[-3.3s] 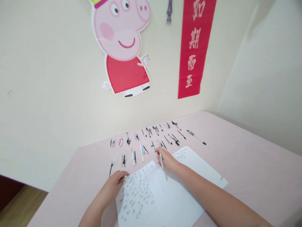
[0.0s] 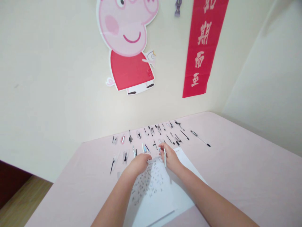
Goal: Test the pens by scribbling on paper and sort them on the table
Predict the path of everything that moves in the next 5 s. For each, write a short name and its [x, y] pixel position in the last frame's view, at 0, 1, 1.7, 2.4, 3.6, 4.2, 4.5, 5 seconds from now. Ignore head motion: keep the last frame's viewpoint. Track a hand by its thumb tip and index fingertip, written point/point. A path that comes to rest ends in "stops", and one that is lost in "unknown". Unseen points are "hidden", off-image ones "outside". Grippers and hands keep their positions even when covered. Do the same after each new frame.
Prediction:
white pen: hidden [158, 167] [164, 152] [161, 154] [156, 156] stops
left hand: [146, 163]/[152, 165] [149, 163]/[154, 163] [145, 161]/[145, 159] [146, 162]/[146, 159] [149, 163]/[150, 163] stops

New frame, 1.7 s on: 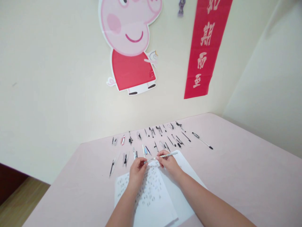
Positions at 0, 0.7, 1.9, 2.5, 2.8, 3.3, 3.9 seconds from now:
white pen: [166, 155] [163, 156] [158, 158] [158, 158] [158, 159] [158, 158] [151, 158]
left hand: [146, 164]/[146, 162] [147, 164]/[147, 162] [150, 166]/[151, 166] [149, 166]/[151, 165] [149, 166]/[151, 165] [150, 165]/[152, 165] [145, 160]/[145, 160]

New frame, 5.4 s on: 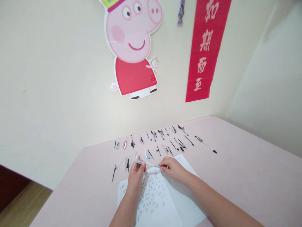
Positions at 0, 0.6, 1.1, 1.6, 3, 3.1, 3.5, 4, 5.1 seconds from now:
white pen: [150, 165] [186, 131] [189, 129] [190, 129] hidden hidden hidden hidden hidden
left hand: [144, 162]/[143, 163] [158, 175]/[159, 175] [158, 176]/[159, 178] [158, 176]/[160, 177] [159, 175]/[160, 177] [159, 175]/[160, 177] [158, 174]/[160, 176] [158, 174]/[160, 177] [159, 176]/[163, 176]
right hand: [161, 168]/[156, 169] [192, 137]/[190, 137] [195, 133]/[195, 133] [196, 134]/[195, 134] [182, 129]/[182, 128] stops

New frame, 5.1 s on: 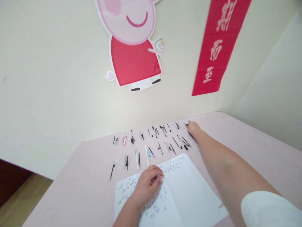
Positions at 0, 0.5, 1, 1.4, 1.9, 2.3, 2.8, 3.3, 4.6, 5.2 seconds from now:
clear pen with black grip: [187, 126] [177, 130] [166, 166] [166, 170] [169, 168] [175, 175] [169, 169] [166, 166] [152, 159] [152, 160]
left hand: [161, 178]/[165, 178] [162, 181]/[167, 179] [158, 172]/[159, 177] [160, 176]/[162, 179] [160, 176]/[162, 179] [160, 175]/[161, 178] [158, 172]/[159, 175] [158, 172]/[159, 175] [153, 166]/[153, 161] [151, 166]/[151, 161]
right hand: [187, 127]/[188, 126] [177, 132]/[177, 132] [170, 167]/[167, 166] [168, 173]/[167, 166] [171, 171]/[170, 166] [175, 167]/[170, 164] [174, 172]/[173, 171] [172, 170]/[171, 171] [174, 166]/[173, 168] [173, 169]/[172, 170]

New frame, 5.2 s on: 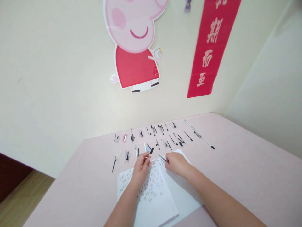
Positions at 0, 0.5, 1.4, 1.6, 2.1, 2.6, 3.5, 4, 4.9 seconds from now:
thin black pen refill: [163, 158] [172, 141] [164, 148] [161, 150] hidden hidden hidden hidden hidden
right hand: [169, 162]/[168, 163] [169, 143]/[170, 143] [163, 149]/[162, 149] [160, 153]/[158, 156] [162, 154]/[159, 154] [164, 160]/[164, 159] [166, 160]/[164, 160] [162, 153]/[162, 153] [162, 153]/[162, 152]

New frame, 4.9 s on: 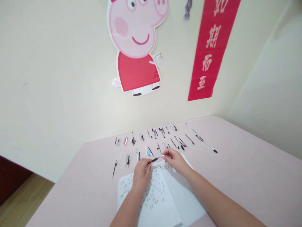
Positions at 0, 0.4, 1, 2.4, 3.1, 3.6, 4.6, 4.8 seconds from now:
clear pen with black grip: [153, 161] [154, 161] [155, 162] [156, 162] [157, 162] [156, 162] [158, 163] [162, 154]
left hand: [151, 164]/[152, 162] [151, 165]/[153, 163] [152, 165]/[154, 163] [152, 165]/[155, 164] [152, 165]/[155, 164] [152, 165]/[155, 164] [153, 166]/[157, 162] [149, 164]/[148, 153]
right hand: [163, 157]/[163, 156] [163, 158]/[163, 157] [162, 160]/[161, 159] [163, 160]/[162, 162] [161, 158]/[164, 165] [162, 160]/[163, 165] [161, 163]/[161, 164] [166, 156]/[165, 156]

